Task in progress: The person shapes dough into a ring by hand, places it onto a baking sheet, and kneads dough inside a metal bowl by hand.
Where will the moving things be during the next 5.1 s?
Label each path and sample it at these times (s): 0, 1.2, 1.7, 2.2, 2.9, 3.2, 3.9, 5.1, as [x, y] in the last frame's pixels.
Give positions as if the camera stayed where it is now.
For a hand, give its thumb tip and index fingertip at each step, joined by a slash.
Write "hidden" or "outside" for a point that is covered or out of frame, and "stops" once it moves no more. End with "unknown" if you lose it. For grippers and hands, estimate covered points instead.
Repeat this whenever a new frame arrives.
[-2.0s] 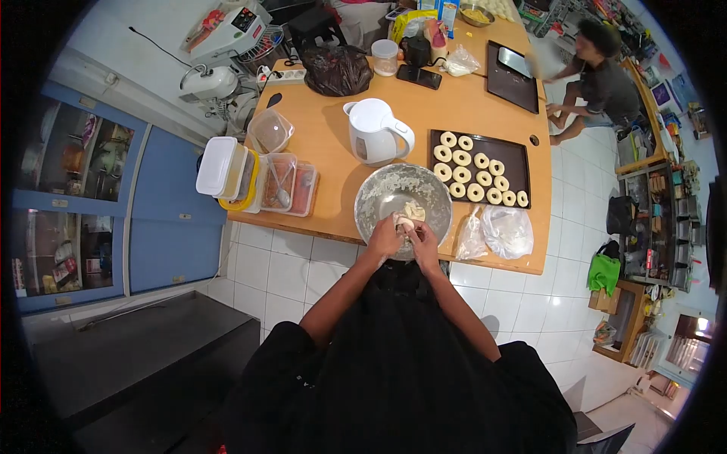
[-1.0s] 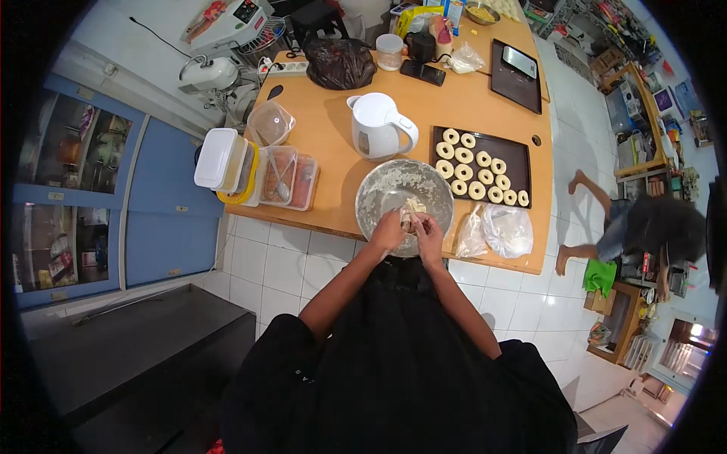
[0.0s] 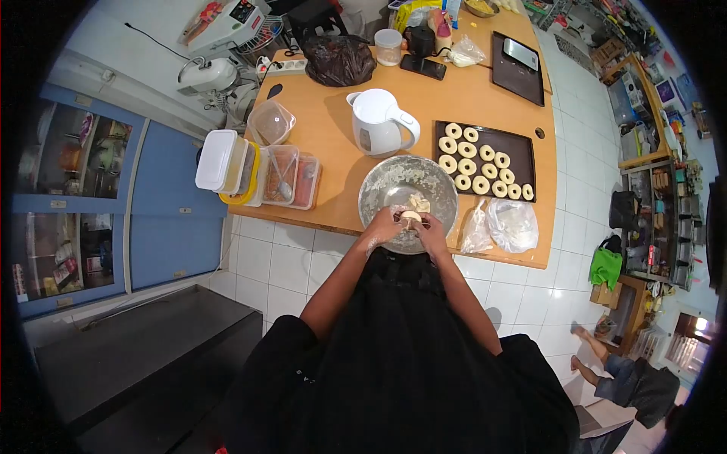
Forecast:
right hand: [412, 221]/[413, 216] [421, 222]/[415, 220] [418, 222]/[414, 220] [417, 225]/[414, 220] [417, 225]/[416, 220] [422, 222]/[420, 221] [427, 218]/[423, 219] [420, 214]/[419, 210]

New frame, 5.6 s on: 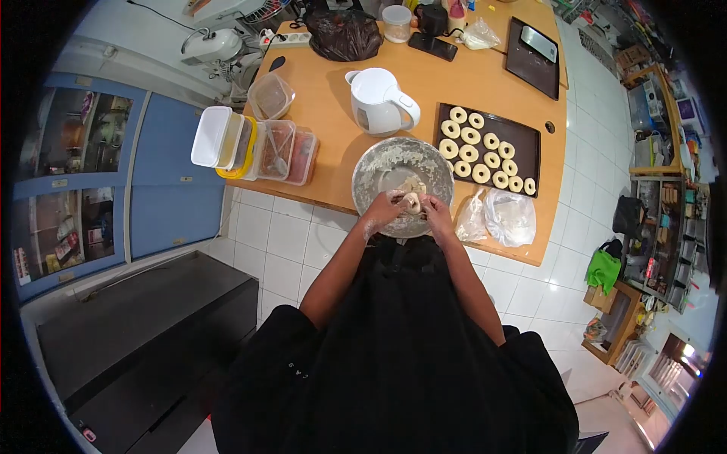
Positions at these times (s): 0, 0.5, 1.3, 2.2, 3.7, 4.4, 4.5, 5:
right hand: [421, 197]/[416, 199] [416, 204]/[414, 202] [422, 202]/[416, 203] [416, 206]/[412, 207] [414, 212]/[411, 206] [411, 204]/[410, 209] [413, 204]/[413, 210] [419, 201]/[413, 204]

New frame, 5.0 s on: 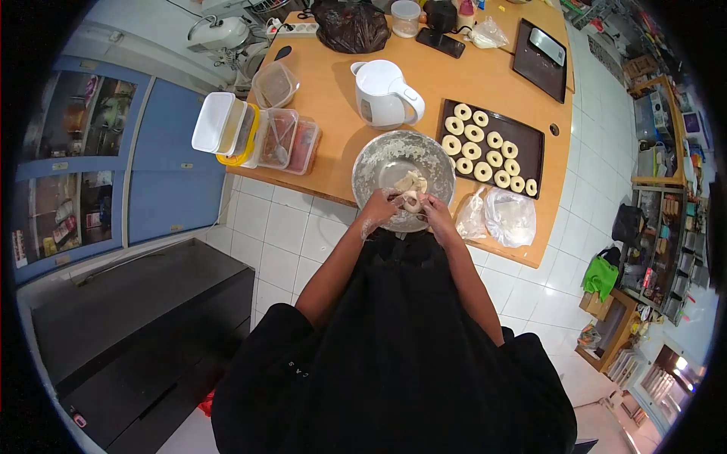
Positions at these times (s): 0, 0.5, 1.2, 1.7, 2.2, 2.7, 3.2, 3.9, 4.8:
dough ring: [411, 201] [410, 200] [409, 202] [405, 200] [409, 202] [406, 201] [408, 202] [435, 188] [502, 122]
right hand: [419, 195]/[413, 198] [415, 199]/[412, 197] [419, 198]/[413, 199] [416, 199]/[413, 196] [412, 207]/[411, 200] [412, 202]/[410, 194] [414, 197]/[411, 193] [439, 187]/[438, 181] [505, 121]/[503, 117]

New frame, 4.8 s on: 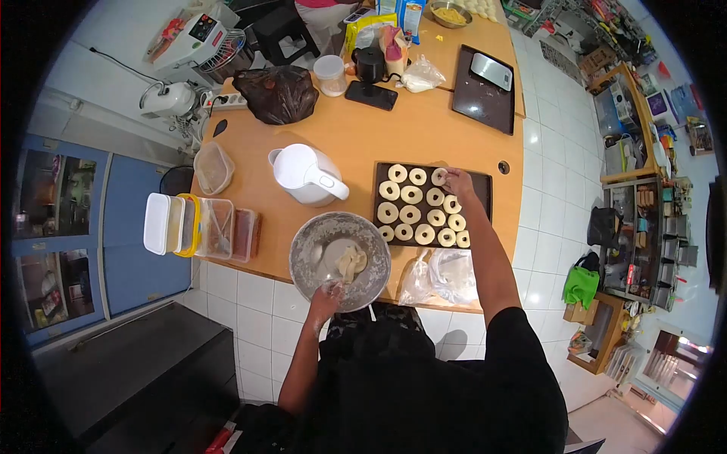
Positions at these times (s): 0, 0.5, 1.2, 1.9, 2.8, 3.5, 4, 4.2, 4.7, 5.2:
left hand: [339, 286]/[339, 284] [344, 282]/[341, 277] [355, 276]/[352, 260] [343, 267]/[348, 256] [344, 267]/[345, 258] [341, 262]/[341, 253] [335, 279]/[333, 263] [350, 275]/[348, 252] [348, 279]/[353, 272] [343, 300]/[351, 277]
right hand: [444, 174]/[442, 169] [441, 175]/[441, 171] [437, 206]/[437, 200] [353, 269]/[351, 250] [355, 254]/[356, 253] [356, 256]/[354, 252] [354, 259]/[350, 251] [353, 265]/[344, 248] [382, 262]/[388, 242] [381, 264]/[386, 242]

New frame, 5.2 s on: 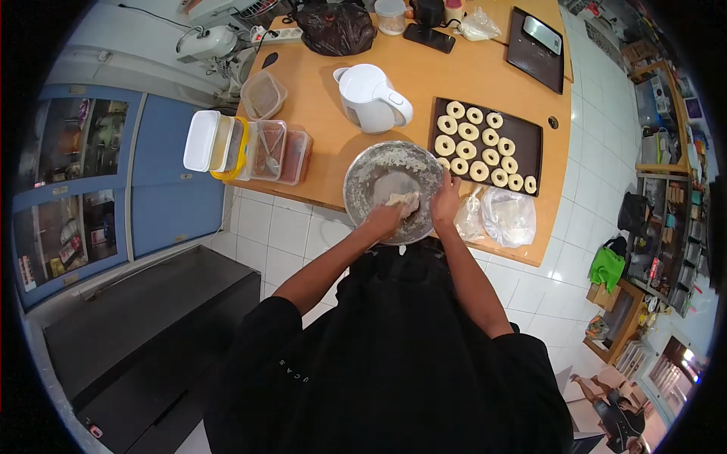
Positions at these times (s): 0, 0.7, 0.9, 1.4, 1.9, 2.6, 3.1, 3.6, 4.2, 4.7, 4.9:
lump of dough: [404, 202] [393, 206] [386, 201] [391, 198] [397, 189] [377, 191] [382, 179] [388, 212] [391, 211] [400, 212] [401, 205]
left hand: [396, 227]/[406, 204] [397, 226]/[399, 208] [384, 214]/[388, 201] [389, 207]/[394, 193] [401, 192]/[392, 177] [385, 205]/[384, 188] [380, 180]/[379, 175] [383, 222]/[383, 207] [388, 214]/[391, 203] [398, 217]/[399, 203] [398, 206]/[401, 190]

